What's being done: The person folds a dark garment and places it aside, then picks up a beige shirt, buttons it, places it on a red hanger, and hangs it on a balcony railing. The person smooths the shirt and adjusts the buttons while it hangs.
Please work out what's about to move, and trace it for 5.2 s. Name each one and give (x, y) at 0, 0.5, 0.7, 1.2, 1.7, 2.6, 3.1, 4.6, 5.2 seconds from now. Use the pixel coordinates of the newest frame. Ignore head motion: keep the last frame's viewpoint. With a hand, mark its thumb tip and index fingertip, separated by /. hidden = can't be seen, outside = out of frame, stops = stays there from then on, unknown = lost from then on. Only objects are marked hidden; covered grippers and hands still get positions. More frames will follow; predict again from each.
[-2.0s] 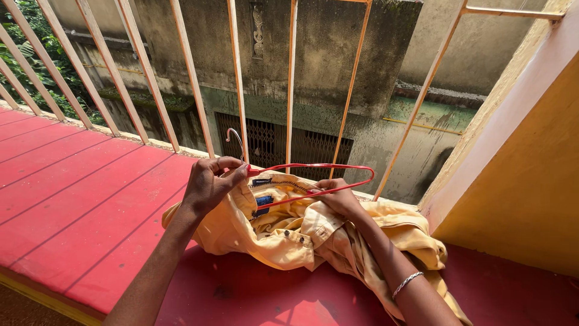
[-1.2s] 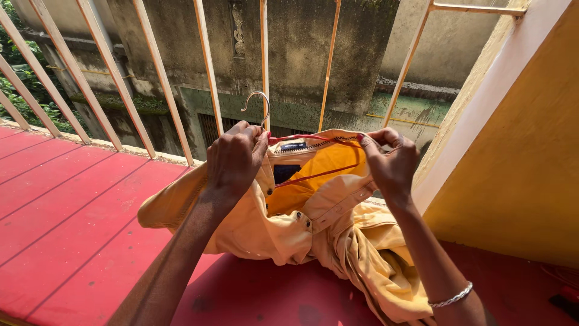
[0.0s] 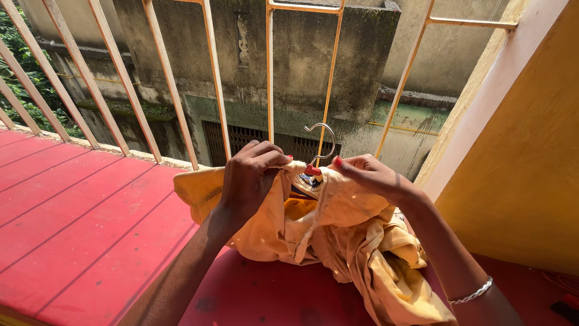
beige-orange shirt: (317, 225) (309, 221) (308, 221) (314, 217) (320, 200) (385, 70) outside outside outside
red hanger with metal hook: (306, 186) (294, 173) (295, 175) (308, 167) (319, 138) outside outside outside outside
left hand: (281, 167)/(287, 158) (274, 160)/(273, 153) (271, 159)/(269, 149) (278, 164)/(280, 155) (234, 123)/(237, 119) outside outside outside outside
right hand: (339, 168)/(331, 175) (350, 159)/(345, 151) (338, 196)/(331, 194) (349, 154)/(348, 149) (360, 136)/(367, 126) outside outside outside outside

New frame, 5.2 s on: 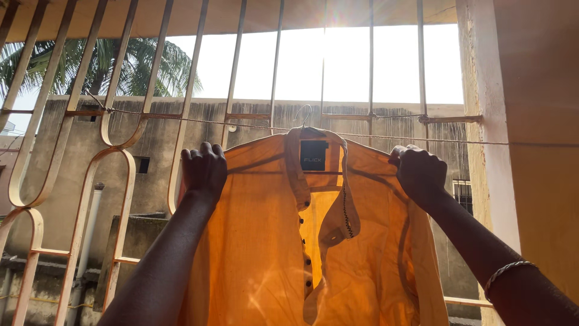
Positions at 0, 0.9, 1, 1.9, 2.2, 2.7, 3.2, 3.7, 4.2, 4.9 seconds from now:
beige-orange shirt: (309, 237) (151, 245) (129, 248) (12, 221) outside outside outside outside outside outside
red hanger with metal hook: (308, 154) (161, 160) (144, 161) (31, 141) (11, 140) outside outside outside outside outside
left hand: (215, 160)/(211, 155) (53, 153)/(61, 122) (32, 154)/(42, 123) outside outside outside outside outside outside outside
right hand: (395, 157)/(395, 162) (249, 172)/(247, 136) (231, 173)/(225, 136) (116, 152)/(100, 117) (93, 149)/(74, 116) (37, 150)/(17, 118) (2, 149)/outside (3, 152)/outside outside outside

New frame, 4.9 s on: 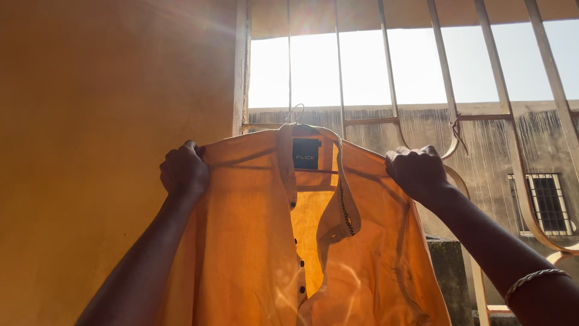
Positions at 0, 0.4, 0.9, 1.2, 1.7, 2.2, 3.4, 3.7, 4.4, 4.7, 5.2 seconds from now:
beige-orange shirt: (303, 235) (296, 236) (279, 238) (275, 233) (287, 221) (290, 213) (273, 247) (275, 245) (277, 252) (274, 253) (272, 252)
red hanger with metal hook: (299, 151) (291, 159) (292, 168) (292, 167) (290, 151) (297, 146) (278, 157) stops
left hand: (204, 149)/(198, 155) (201, 157)/(193, 163) (199, 155)/(191, 160) (194, 153)/(188, 161) (192, 143)/(186, 149) (186, 138)/(185, 146) (243, 181)/(226, 146) (245, 184)/(226, 148) (269, 177)/(272, 172) (276, 190)/(273, 175) (270, 204)/(271, 189)
right hand: (390, 165)/(399, 164) (370, 167)/(371, 164) (287, 137)/(298, 129) (282, 125)/(297, 126) (284, 114)/(293, 114) (281, 121)/(289, 118) (298, 161)/(312, 147) (304, 152)/(307, 147) (292, 199)/(300, 196) (294, 205)/(295, 199) (289, 203)/(291, 201)

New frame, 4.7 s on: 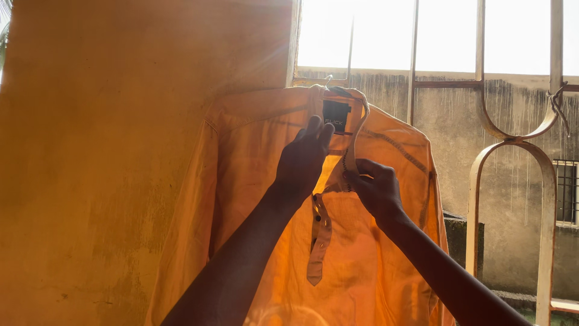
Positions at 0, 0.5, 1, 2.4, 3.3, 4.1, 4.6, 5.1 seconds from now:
beige-orange shirt: (318, 217) (313, 215) (314, 214) (308, 214) (307, 205) (307, 213) (308, 209) (306, 208)
left hand: (326, 152)/(325, 136) (313, 167)/(317, 151) (323, 155)/(319, 151) (315, 157)/(317, 159) (320, 159)/(319, 164) (310, 160)/(309, 161) (316, 160)/(314, 155) (317, 161)/(316, 157)
right hand: (343, 170)/(344, 164) (339, 168)/(339, 165) (337, 161)/(339, 165) (328, 156)/(323, 161) (330, 163)/(330, 165) (335, 160)/(332, 163) (329, 163)/(333, 163) (326, 163)/(326, 161)

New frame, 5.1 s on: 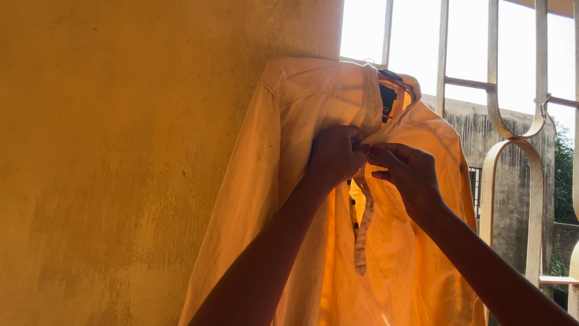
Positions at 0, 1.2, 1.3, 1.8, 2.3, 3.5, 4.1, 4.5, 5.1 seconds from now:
beige-orange shirt: (348, 201) (351, 205) (347, 204) (344, 205) (347, 203) (355, 209) (366, 220) stops
left hand: (367, 149)/(363, 145) (350, 189)/(347, 166) (351, 182)/(347, 162) (341, 165)/(341, 164) (349, 168)/(345, 164) (345, 175)/(342, 171) (365, 171)/(365, 167) (370, 169)/(366, 165) (385, 176)/(378, 169)
right hand: (378, 151)/(371, 149) (357, 175)/(383, 172) (356, 171)/(383, 169) (354, 177)/(372, 163) (355, 166)/(366, 157) (366, 174)/(363, 185) (383, 173)/(370, 176) (385, 172)/(379, 170) (382, 171)/(370, 170)

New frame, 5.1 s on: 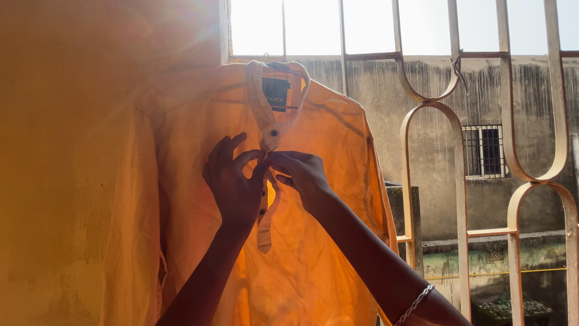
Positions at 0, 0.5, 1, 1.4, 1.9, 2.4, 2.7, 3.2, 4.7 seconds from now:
beige-orange shirt: (261, 201) (259, 203) (263, 202) (263, 202) (264, 206) (268, 211) (267, 216) stops
left hand: (267, 161)/(261, 156) (263, 164)/(260, 162) (271, 156)/(262, 161) (255, 158)/(250, 160) (249, 170)/(248, 167) (248, 194)/(248, 185) (252, 196)/(248, 188) (261, 190)/(258, 197) (264, 185)/(256, 187)
right hand: (275, 156)/(270, 156) (270, 160)/(273, 155) (269, 156)/(290, 147) (264, 160)/(287, 148) (270, 160)/(282, 147) (254, 186)/(273, 171) (273, 186)/(277, 181) (277, 193)/(280, 187) (268, 183)/(273, 182)

